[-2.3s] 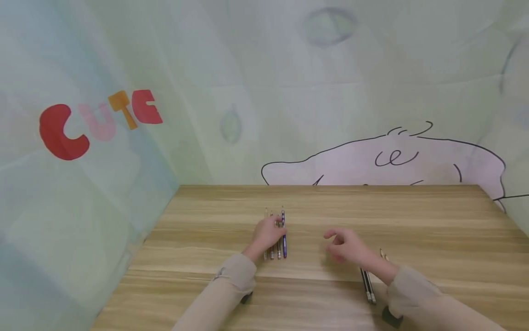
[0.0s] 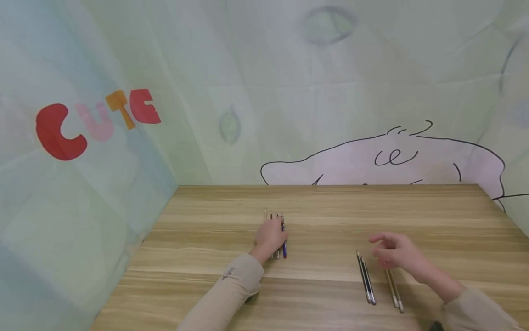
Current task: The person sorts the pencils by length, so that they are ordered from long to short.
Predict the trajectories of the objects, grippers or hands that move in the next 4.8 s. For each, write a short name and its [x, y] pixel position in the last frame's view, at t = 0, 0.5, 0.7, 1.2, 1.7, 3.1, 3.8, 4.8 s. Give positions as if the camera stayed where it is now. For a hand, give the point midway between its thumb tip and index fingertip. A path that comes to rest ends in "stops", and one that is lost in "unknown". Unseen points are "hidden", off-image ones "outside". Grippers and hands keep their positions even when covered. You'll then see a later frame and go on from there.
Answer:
left hand: [275, 229] [274, 229] [274, 228] [280, 227] [299, 232] [358, 255] [370, 259] [374, 268]
right hand: [358, 244] [366, 244] [369, 245] [379, 245] [384, 245] [382, 257] [378, 260] [376, 262]

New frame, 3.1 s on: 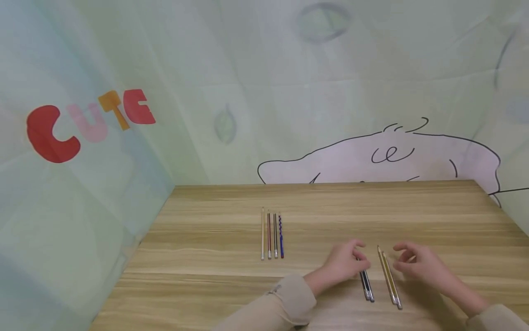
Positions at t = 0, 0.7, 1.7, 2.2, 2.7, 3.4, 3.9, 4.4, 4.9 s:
yellow pencil with eraser: [392, 279] [392, 279] [392, 279] [392, 278] [395, 279] [399, 280] [400, 280] [400, 279] [402, 273]
left hand: [356, 253] [367, 257] [372, 265] [377, 272] [373, 273] [373, 269] stops
right hand: [379, 255] [376, 257] [374, 259] [375, 261] [375, 261] [378, 264] [379, 266] [380, 266] [382, 260]

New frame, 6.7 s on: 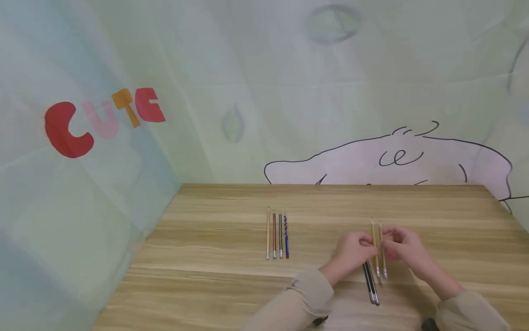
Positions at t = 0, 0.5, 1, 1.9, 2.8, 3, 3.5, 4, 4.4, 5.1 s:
yellow pencil with eraser: [375, 247] [345, 232] [311, 226] [294, 234] stops
yellow pencil with eraser: [383, 248] [363, 241] [345, 233] [337, 234] [336, 233] [333, 233] [319, 232] [309, 228] [302, 231] [301, 235]
left hand: [364, 246] [337, 232] [303, 225] [286, 235] [286, 230] stops
right hand: [368, 235] [349, 228] [333, 222] [325, 224] [324, 224] [321, 223] [307, 222] [296, 217] [292, 222] [290, 226]

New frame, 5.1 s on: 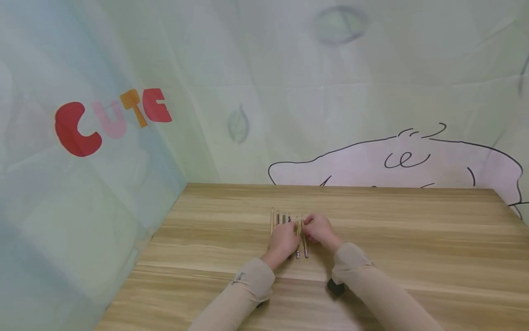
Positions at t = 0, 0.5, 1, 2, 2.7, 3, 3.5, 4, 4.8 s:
left hand: [287, 232] [287, 232] [287, 231] [287, 231] [293, 228] [304, 226] [327, 229] [347, 249] [360, 269]
right hand: [293, 227] [292, 227] [292, 227] [292, 228] [299, 227] [311, 225] [335, 226] [355, 236] [359, 259]

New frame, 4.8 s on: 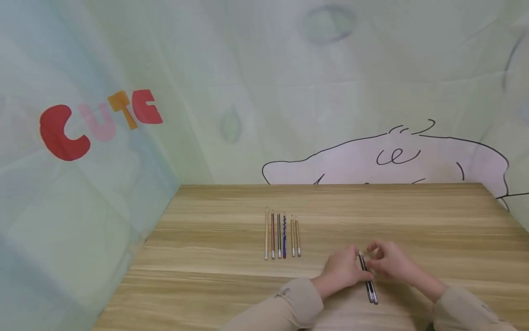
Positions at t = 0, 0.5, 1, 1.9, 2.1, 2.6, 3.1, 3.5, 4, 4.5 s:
black striped pencil: [365, 276] [364, 276] [359, 274] [359, 273] [358, 273] [358, 268] [363, 255] [362, 252] [361, 252] [350, 246]
black striped pencil: [369, 279] [369, 278] [372, 280] [376, 279] [377, 279] [378, 269] [374, 254] [370, 253] [369, 254] [362, 248]
left hand: [354, 266] [354, 269] [350, 269] [347, 270] [347, 270] [349, 265] [353, 252] [352, 249] [351, 250] [340, 243]
right hand: [353, 256] [352, 262] [353, 263] [356, 267] [356, 268] [359, 256] [357, 241] [356, 238] [355, 241] [347, 235]

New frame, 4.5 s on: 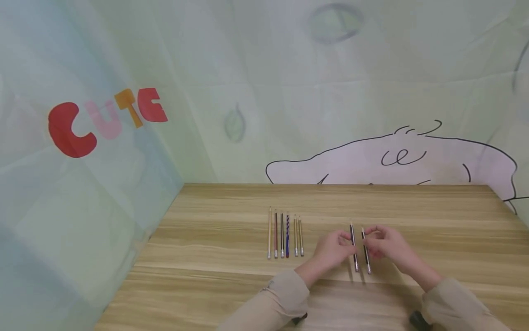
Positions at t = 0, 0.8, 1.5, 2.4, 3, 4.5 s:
black striped pencil: [354, 246] [315, 230] [308, 234] stops
black striped pencil: [366, 249] [340, 233] [334, 235] [336, 237] [334, 236] [317, 236]
left hand: [344, 243] [305, 227] [298, 232] stops
right hand: [351, 235] [328, 222] [322, 224] [323, 226] [322, 224] [304, 226]

